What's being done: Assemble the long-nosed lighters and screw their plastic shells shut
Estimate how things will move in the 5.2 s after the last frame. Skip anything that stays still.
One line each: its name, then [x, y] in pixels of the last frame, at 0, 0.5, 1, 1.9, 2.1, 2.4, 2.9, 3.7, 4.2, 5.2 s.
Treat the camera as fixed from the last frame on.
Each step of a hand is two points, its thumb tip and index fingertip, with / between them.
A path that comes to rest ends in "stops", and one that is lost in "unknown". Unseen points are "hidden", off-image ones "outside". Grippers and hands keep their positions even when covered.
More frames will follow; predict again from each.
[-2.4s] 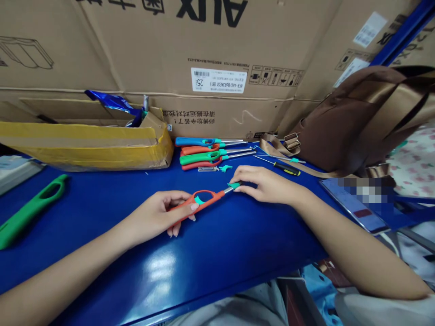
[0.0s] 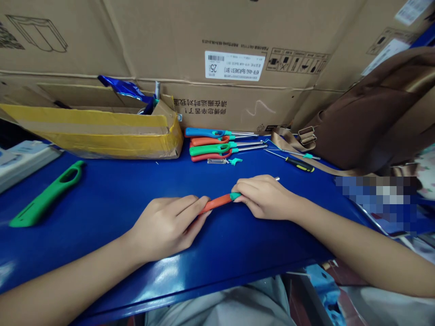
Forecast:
orange long-nosed lighter: [221, 201] [224, 189] [224, 139] stops
green plastic shell half: [48, 194] [48, 194] [48, 194] [48, 194] [48, 194] [48, 194] [57, 175] [217, 205] [227, 193] [223, 180]
green plastic shell half: [49, 198] [49, 198] [49, 198] [49, 198] [49, 198] [49, 198] [61, 179] [217, 209] [226, 199] [235, 200]
left hand: [207, 213]/[209, 203] [208, 197]/[213, 191] [213, 141]/[211, 143] [211, 142]/[206, 141] [211, 141]/[208, 138] [213, 161]/[214, 153] [74, 177]/[57, 178] [204, 212]/[212, 202] [216, 205]/[226, 187] [198, 192]/[219, 181]
right hand: [237, 198]/[236, 199] [238, 187]/[237, 185] [248, 170]/[239, 161] [241, 181]/[232, 178] [241, 183]/[233, 179] [241, 183]/[233, 180] [240, 186]/[231, 182] [239, 206]/[228, 182] [239, 210]/[236, 189] [250, 207]/[250, 204]

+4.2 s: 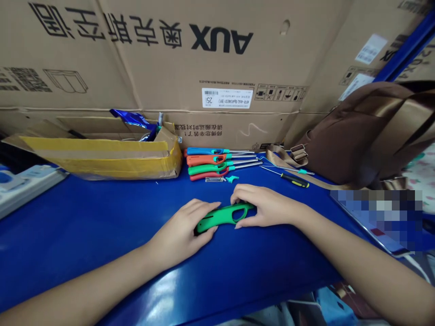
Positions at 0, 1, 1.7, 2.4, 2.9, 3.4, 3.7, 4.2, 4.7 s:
green plastic shell half: [223, 214] [218, 201] [220, 199] [212, 193] stops
green plastic shell half: [223, 219] [232, 220] [217, 212] stops
metal nozzle tube with wired igniter: [297, 170] [297, 170] [297, 170] [291, 167] [269, 156] [240, 183] [240, 185] [237, 195] [239, 194]
left hand: [213, 226]/[222, 206] [195, 212]/[216, 201] [202, 220]/[219, 206] [213, 230]/[225, 210] [208, 223]/[217, 204] [211, 220]/[216, 209] [207, 212]/[200, 207] [207, 210]/[210, 202] [202, 208]/[206, 204]
right hand: [236, 230]/[233, 208] [248, 226]/[248, 224] [242, 197]/[237, 193] [287, 171]/[285, 169] [271, 162]/[271, 159] [246, 187]/[243, 189] [244, 190]/[244, 190] [239, 199]/[241, 199] [242, 199]/[245, 196]

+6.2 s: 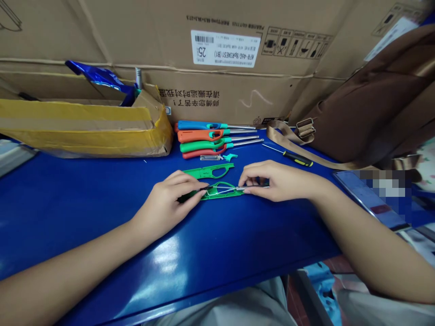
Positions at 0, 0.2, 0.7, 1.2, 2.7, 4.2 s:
metal nozzle tube with wired igniter: [242, 188] [243, 188] [244, 188] [244, 188] [235, 192] [232, 192]
right hand: [248, 192]/[242, 191] [252, 191]/[242, 191] [250, 190]/[242, 191] [248, 190]/[242, 192] [235, 190]/[231, 193] [228, 194]/[232, 196]

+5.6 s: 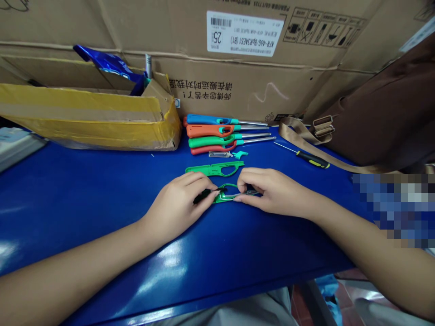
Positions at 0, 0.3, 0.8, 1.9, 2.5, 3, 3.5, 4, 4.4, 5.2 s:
green plastic shell half: [220, 197] [220, 197] [220, 197] [221, 196] [224, 198] [221, 203] [219, 203] [219, 204] [221, 202] [225, 205]
metal nozzle tube with wired igniter: [245, 193] [246, 193] [247, 194] [256, 191] [256, 194] [251, 199] [246, 202] [246, 203] [251, 201] [268, 202]
left hand: [218, 193]/[217, 194] [218, 194]/[216, 195] [217, 194]/[217, 194] [218, 202]/[220, 193] [222, 204]/[224, 193] [223, 210]/[230, 186] [222, 209]/[230, 186] [223, 211]/[228, 189] [224, 210]/[231, 189] [221, 212]/[235, 195]
right hand: [237, 199]/[245, 195] [236, 201]/[246, 195] [235, 201]/[246, 196] [253, 188]/[247, 188] [251, 194]/[254, 195] [231, 203]/[227, 199] [235, 200]/[222, 199] [238, 200]/[222, 199] [240, 197]/[229, 197] [258, 162]/[239, 155]

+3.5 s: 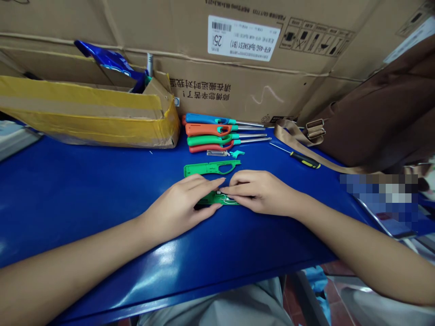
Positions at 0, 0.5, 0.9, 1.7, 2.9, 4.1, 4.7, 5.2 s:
metal nozzle tube with wired igniter: [242, 198] [242, 199] [246, 197] [262, 198] [255, 200] [254, 199] [253, 198] [258, 196]
small teal plastic trigger: [237, 154] [237, 154] [237, 154] [236, 154] [233, 193] [233, 189] [235, 193] [234, 197]
left hand: [219, 205]/[227, 183] [220, 207]/[225, 185] [221, 206]/[228, 186] [218, 207]/[232, 191] [223, 197]/[225, 190] [222, 196]/[224, 191] [220, 202]/[226, 196] [220, 203]/[227, 196]
right hand: [231, 197]/[220, 195] [234, 196]/[219, 195] [236, 193]/[226, 193] [254, 161]/[236, 154] [226, 191]/[227, 190] [245, 192]/[245, 196] [250, 196]/[248, 203] [246, 198]/[244, 204]

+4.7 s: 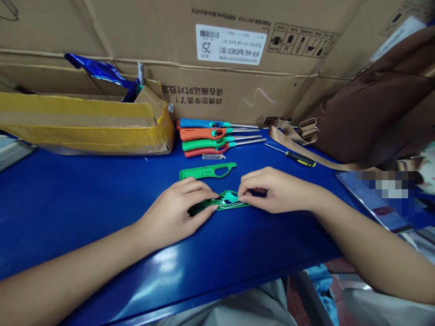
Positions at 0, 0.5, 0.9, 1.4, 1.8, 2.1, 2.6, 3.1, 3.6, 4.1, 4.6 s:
metal nozzle tube with wired igniter: [249, 200] [254, 198] [250, 200] [250, 199] [249, 198] [248, 199] [247, 199] [247, 198] [245, 197] [243, 196] [240, 196]
small teal plastic trigger: [230, 197] [229, 200] [227, 199] [225, 200] [226, 199] [226, 199] [225, 200] [224, 200] stops
right hand: [246, 199]/[244, 205] [242, 200]/[241, 207] [240, 200]/[241, 206] [238, 202]/[237, 206] [245, 205]/[241, 203] [244, 204]/[239, 203] [246, 206]/[241, 209] [233, 204]/[232, 205] [231, 204]/[232, 203] [228, 208]/[230, 203] [227, 207]/[238, 200]

